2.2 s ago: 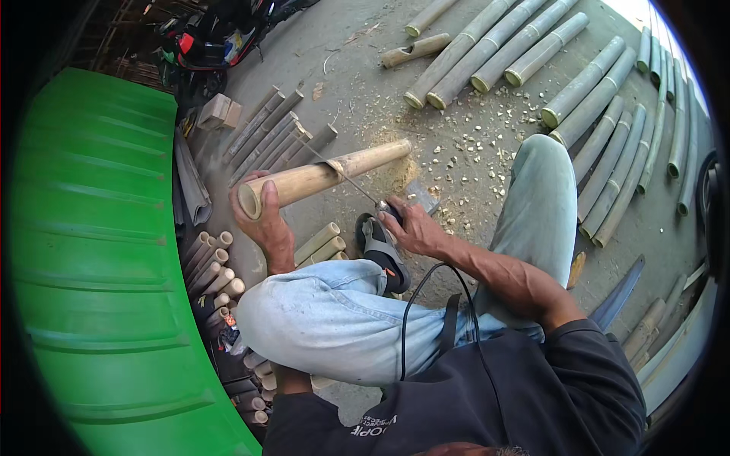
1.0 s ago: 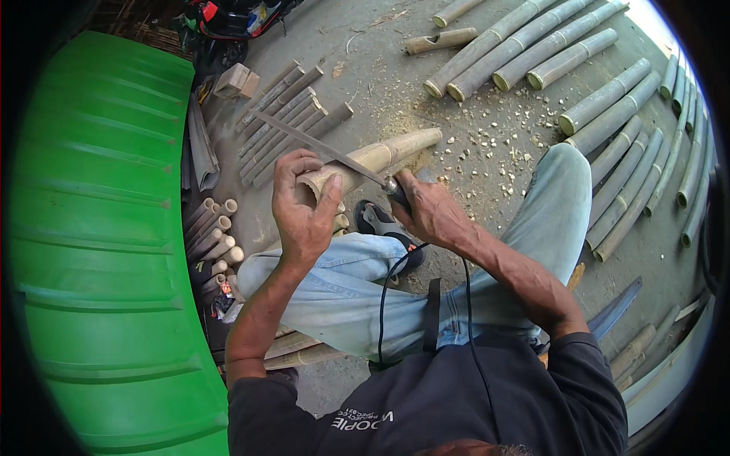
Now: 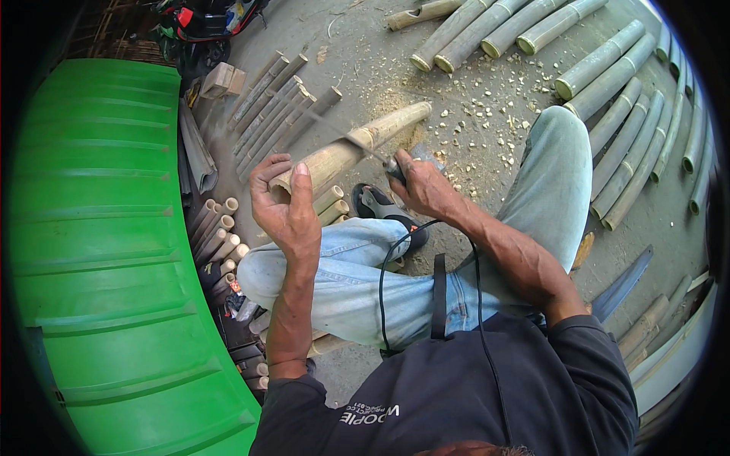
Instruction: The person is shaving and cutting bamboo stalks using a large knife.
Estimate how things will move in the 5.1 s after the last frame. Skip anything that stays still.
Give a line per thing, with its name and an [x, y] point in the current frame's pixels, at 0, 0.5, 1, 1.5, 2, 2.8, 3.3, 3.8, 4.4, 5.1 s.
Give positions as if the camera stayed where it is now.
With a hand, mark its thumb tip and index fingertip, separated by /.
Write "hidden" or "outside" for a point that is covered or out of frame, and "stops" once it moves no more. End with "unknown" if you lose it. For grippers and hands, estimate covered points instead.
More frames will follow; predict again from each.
large knife with black handle: [356, 141] [369, 108] [350, 133] [379, 121] [337, 127] [386, 77] [424, 43] [408, 64] [410, 110] [401, 118]
pale shaved bamboo tube: [354, 146] [346, 122] [337, 136] [338, 133] [338, 130] [370, 141] [417, 132] [398, 148] [353, 122] [360, 125]
left hand: [301, 169]/[287, 164] [271, 110]/[264, 117] [265, 135]/[260, 145] [267, 136]/[267, 145] [272, 139]/[267, 139] [378, 160]/[350, 116] outside [138, 357]/[96, 292] [330, 152]/[276, 120] [333, 153]/[286, 125]
right hand: [397, 176]/[406, 166] [394, 151]/[403, 147] [386, 173]/[395, 164] [398, 165]/[405, 156] [385, 180]/[392, 168] [392, 151]/[401, 113] [410, 139]/[427, 101] [402, 150]/[418, 111] [419, 148]/[430, 139] [412, 159]/[419, 152]

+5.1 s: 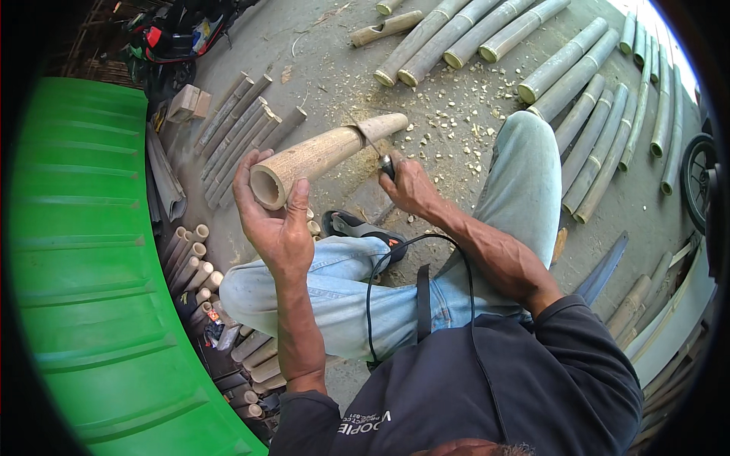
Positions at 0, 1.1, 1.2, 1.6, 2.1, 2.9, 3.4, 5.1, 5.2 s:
large knife with black handle: [367, 138] [352, 128] [360, 135] [324, 147] [361, 135] [370, 125] [332, 135] [357, 129] [356, 132]
pale shaved bamboo tube: [331, 149] [336, 155] [336, 154] [335, 157] [344, 156] [353, 157] [336, 148] [349, 152] [348, 153]
left hand: [305, 180]/[256, 153] [296, 182]/[267, 166] [297, 183]/[268, 167] [298, 189]/[270, 169] [307, 198]/[284, 174] [324, 208]/[307, 178] [278, 173]/[247, 154] [295, 182]/[264, 163] [293, 182]/[262, 163]
right hand: [381, 178]/[388, 170] [381, 175]/[386, 170] [382, 175]/[389, 169] [382, 180]/[387, 171] [389, 172]/[392, 162] [400, 165]/[407, 161] [387, 180]/[394, 170] stops

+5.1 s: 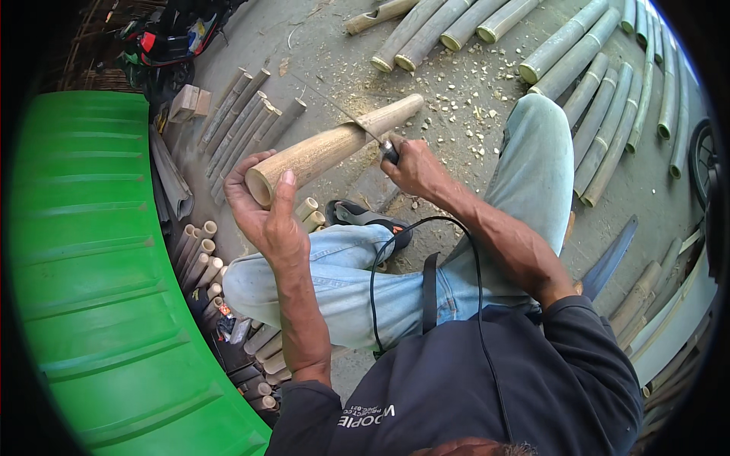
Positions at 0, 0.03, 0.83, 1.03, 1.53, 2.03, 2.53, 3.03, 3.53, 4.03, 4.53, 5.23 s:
large knife with black handle: [351, 119] [350, 121] [362, 116] [332, 124] [365, 97] [440, 115] [442, 121] [435, 126] [440, 133] stops
pale shaved bamboo tube: [339, 142] [337, 143] [332, 141] [331, 142] [318, 136] [311, 154] [340, 161] [328, 152] [299, 179] [268, 238] [263, 235] [267, 232]
left hand: [286, 176]/[255, 159] [284, 176]/[253, 160] [275, 172]/[248, 163] [274, 173]/[249, 166] [253, 157]/[236, 156] [241, 205]/[234, 191] [279, 209]/[277, 200] [348, 162]/[339, 140] [310, 181]/[306, 170] [280, 210]/[281, 212] [289, 186]/[289, 196] [290, 182]/[287, 190]
right hand: [387, 161]/[392, 153] [386, 163]/[391, 155] [385, 163]/[392, 156] [379, 169]/[385, 161] [392, 150]/[401, 149] [439, 135]/[443, 143] [450, 146]/[456, 151] [441, 150]/[448, 157] [447, 156]/[456, 163] [443, 157]/[453, 165] stops

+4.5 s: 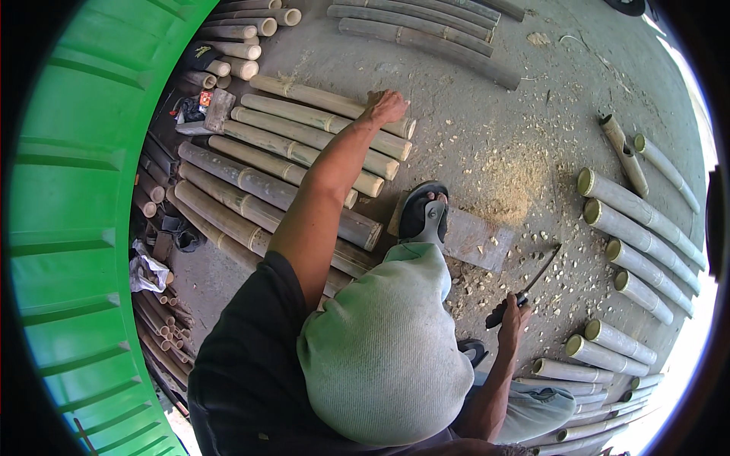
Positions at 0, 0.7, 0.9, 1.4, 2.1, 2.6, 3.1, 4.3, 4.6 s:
large knife with black handle: [536, 278] [536, 279] [538, 267] [523, 256] [526, 244] [530, 245] [534, 228] [532, 238] [531, 237]
long dark bamboo tube: [433, 44] [433, 44] [433, 44] [436, 49] [411, 93] [393, 126] stops
gray bamboo tube: [411, 21] [411, 21] [411, 21] [411, 21] [415, 30] [392, 56] [374, 81] [372, 124] [372, 124]
gray bamboo tube: [415, 9] [415, 9] [415, 9] [415, 9] [415, 9] [415, 9] [415, 9] [380, 86] [376, 107]
left hand: [409, 102]/[395, 104] [416, 103]/[402, 100] [425, 94]/[416, 84] [467, 75]/[475, 52] [476, 61]/[474, 44] [456, 47]/[451, 41] [368, 74]/[369, 66] [440, 22]/[439, 15] [458, 18]/[450, 6]
right hand: [513, 293]/[507, 303] [512, 293]/[509, 302] [515, 290]/[513, 296] [502, 289]/[506, 291] [506, 283]/[511, 283] [508, 277]/[513, 281] [511, 263]/[514, 266] [505, 265]/[509, 267] [504, 264]/[507, 267]

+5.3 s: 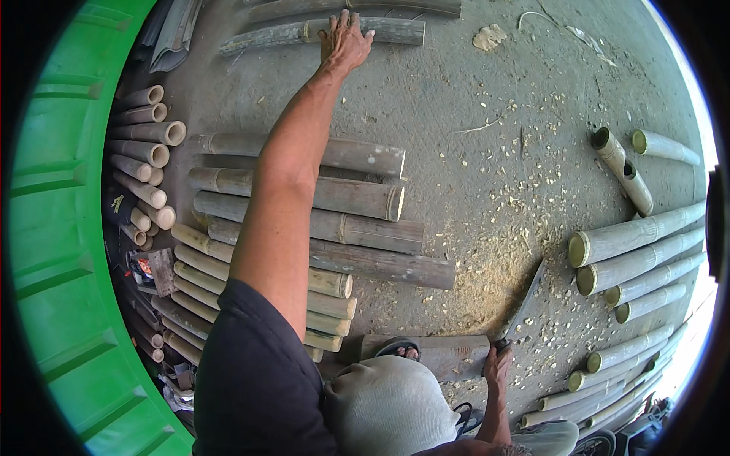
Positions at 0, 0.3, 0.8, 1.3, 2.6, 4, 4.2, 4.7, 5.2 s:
large knife with black handle: [521, 306] [522, 305] [520, 304] [525, 306] outside outside outside outside outside
gray bamboo tube: [319, 152] [305, 169] stops
gray bamboo tube: [322, 31] [320, 32] [302, 100] [297, 132] [265, 117] stops
long dark bamboo tube: [354, 5] [354, 5] [354, 5] [354, 5] [296, 29] [294, 86] stops
whitish gray bamboo tube: outside outside outside outside outside [280, 61] [273, 66] stops
olive-gray cracked bamboo tube: hidden hidden hidden hidden outside outside outside outside [274, 26]
left hand: [371, 32]/[353, 15] [380, 29]/[361, 16] [359, 36]/[344, 41] [317, 117]/[303, 107] [304, 160]/[285, 132] [307, 164]/[290, 133] [305, 167]/[288, 135] [307, 164]/[289, 131] [320, 131]/[299, 103]
right hand: [494, 346]/[499, 344] [493, 347]/[498, 344] [494, 343]/[499, 343] [502, 348]/[517, 342] outside outside outside outside [346, 27]/[359, 12]

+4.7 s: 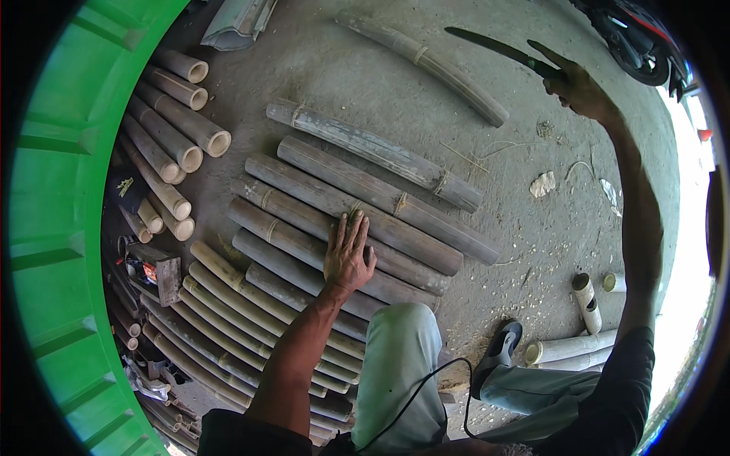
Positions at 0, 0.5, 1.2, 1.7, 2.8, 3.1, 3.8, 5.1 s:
large knife with black handle: [508, 51] [450, 89] [448, 107] [476, 128] [548, 250] [528, 263] [427, 188] [501, 387]
olive-gray cracked bamboo tube: [425, 59] [386, 102] [401, 115] [417, 143] [478, 232] [439, 255] [350, 224] [371, 208]
left hand: [368, 250]/[364, 218] [388, 224]/[379, 191] [391, 219]/[375, 185] [393, 216]/[374, 182] [397, 212]/[377, 181] [395, 212]/[376, 185] [347, 209]/[337, 208] [378, 223]/[396, 192]
right hand: [547, 83]/[530, 51] [443, 130]/[457, 114] [465, 170]/[471, 141] [496, 195]/[502, 166] [526, 294]/[544, 282] [503, 316]/[521, 301] [450, 264]/[457, 235] [487, 418]/[504, 406]

